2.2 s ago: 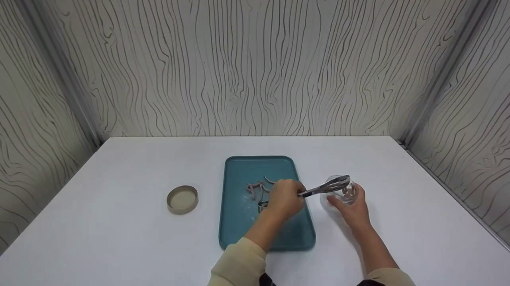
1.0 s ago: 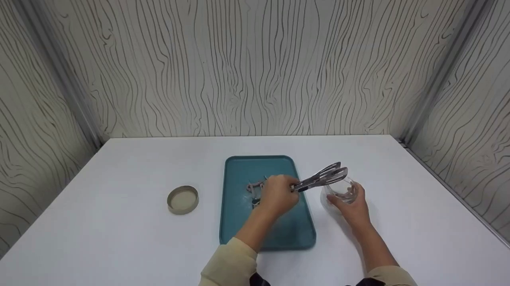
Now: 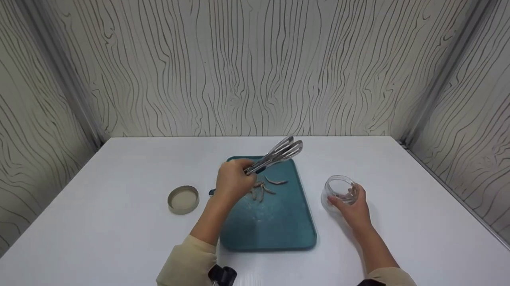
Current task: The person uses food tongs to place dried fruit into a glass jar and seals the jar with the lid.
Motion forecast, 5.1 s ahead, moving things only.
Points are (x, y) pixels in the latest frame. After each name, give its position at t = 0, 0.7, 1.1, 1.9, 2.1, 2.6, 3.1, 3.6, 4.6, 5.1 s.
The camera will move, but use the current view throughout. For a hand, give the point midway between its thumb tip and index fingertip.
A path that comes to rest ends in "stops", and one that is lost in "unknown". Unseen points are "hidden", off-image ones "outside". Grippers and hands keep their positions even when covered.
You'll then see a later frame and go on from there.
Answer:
metal food tongs: (267, 160) (238, 164) (231, 173) (232, 197) (232, 199) (229, 201) (224, 203) (220, 202) (218, 195) (226, 181)
brown dried fruit strip: (253, 194) (253, 194) (253, 194) hidden hidden hidden hidden (248, 191) (248, 179) (261, 161)
left hand: (260, 177) (233, 180) (227, 189) (227, 213) (225, 216) (221, 217) (218, 218) (215, 218) (212, 210) (222, 196)

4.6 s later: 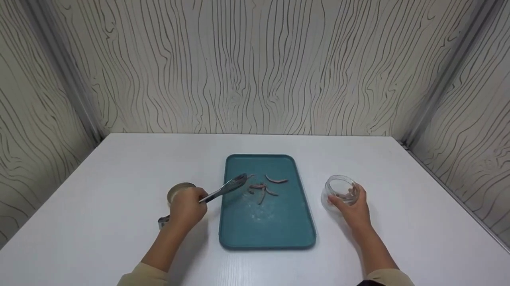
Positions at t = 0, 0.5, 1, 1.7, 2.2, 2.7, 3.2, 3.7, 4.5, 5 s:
metal food tongs: (218, 193) (226, 179) (247, 166) (285, 161) (307, 170) (315, 181) (317, 188) (318, 189) (316, 181) (298, 172)
brown dried fruit strip: (248, 177) (262, 160) (286, 146) (321, 150) (343, 161) (347, 175) (348, 185) hidden hidden hidden
left hand: (212, 208) (222, 193) (241, 180) (277, 176) (298, 184) (305, 194) (308, 201) (308, 202) (304, 197) (289, 188)

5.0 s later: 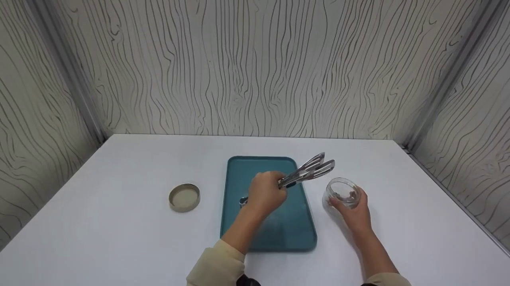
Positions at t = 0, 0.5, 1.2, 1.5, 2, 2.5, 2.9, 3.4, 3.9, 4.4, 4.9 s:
metal food tongs: (299, 175) (270, 171) (234, 180) (231, 188) (232, 196) (230, 199) (228, 199) (227, 200) (227, 201) (227, 195) (233, 178)
brown dried fruit strip: (256, 189) (256, 189) (256, 189) (256, 189) (256, 189) (256, 189) (256, 189) (259, 189) (259, 188) (259, 181) (266, 163)
left hand: (290, 191) (264, 187) (228, 197) (226, 204) (225, 212) (223, 214) (222, 215) (221, 214) (221, 216) (222, 210) (228, 193)

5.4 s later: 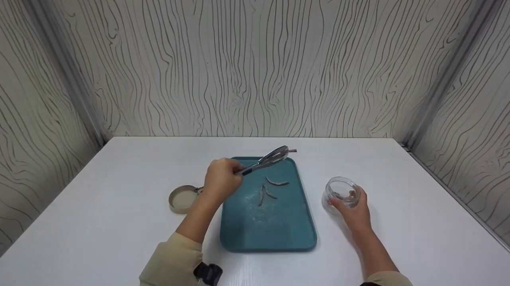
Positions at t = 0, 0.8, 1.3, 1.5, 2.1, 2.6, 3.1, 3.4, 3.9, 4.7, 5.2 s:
metal food tongs: (255, 166) (300, 168) (313, 177) (317, 183) (320, 190) (321, 191) (313, 181) (297, 176) (268, 172) (242, 188) (240, 202)
brown dried fruit strip: (290, 151) (337, 159) (347, 171) (350, 177) (351, 187) (347, 187) stops
left hand: (247, 179) (291, 181) (303, 191) (307, 196) (311, 203) (310, 205) (302, 197) (288, 193) (263, 188) (236, 204) (232, 218)

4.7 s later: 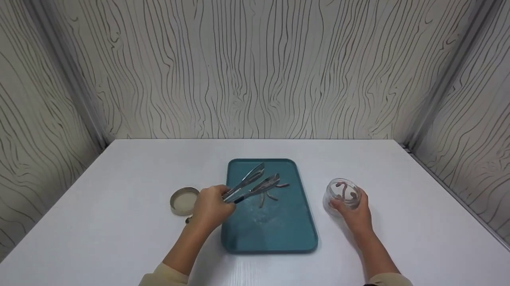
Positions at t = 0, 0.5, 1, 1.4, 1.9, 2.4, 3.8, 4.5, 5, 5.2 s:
metal food tongs: (243, 190) (241, 204) (238, 207) (236, 208) (232, 207) (232, 207) (256, 167) (295, 165) (311, 177) (312, 182)
brown dried fruit strip: (263, 199) (263, 197) (263, 195) (264, 193) (262, 192) (262, 193) (292, 150) (334, 150) (348, 166) (348, 172)
left hand: (237, 206) (233, 220) (230, 224) (229, 225) (227, 223) (226, 222) (250, 180) (288, 180) (301, 191) (303, 196)

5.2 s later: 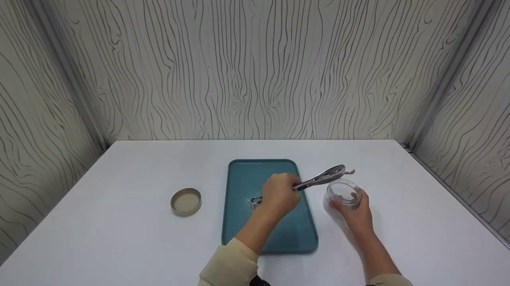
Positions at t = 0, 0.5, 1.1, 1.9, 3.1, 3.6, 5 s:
metal food tongs: (312, 182) (314, 190) (320, 192) (318, 188) (265, 171) (248, 182) (248, 197)
brown dried fruit strip: (348, 172) (346, 187) (347, 192) hidden hidden hidden hidden
left hand: (303, 196) (306, 203) (310, 206) (306, 205) (258, 187) (242, 198) (240, 211)

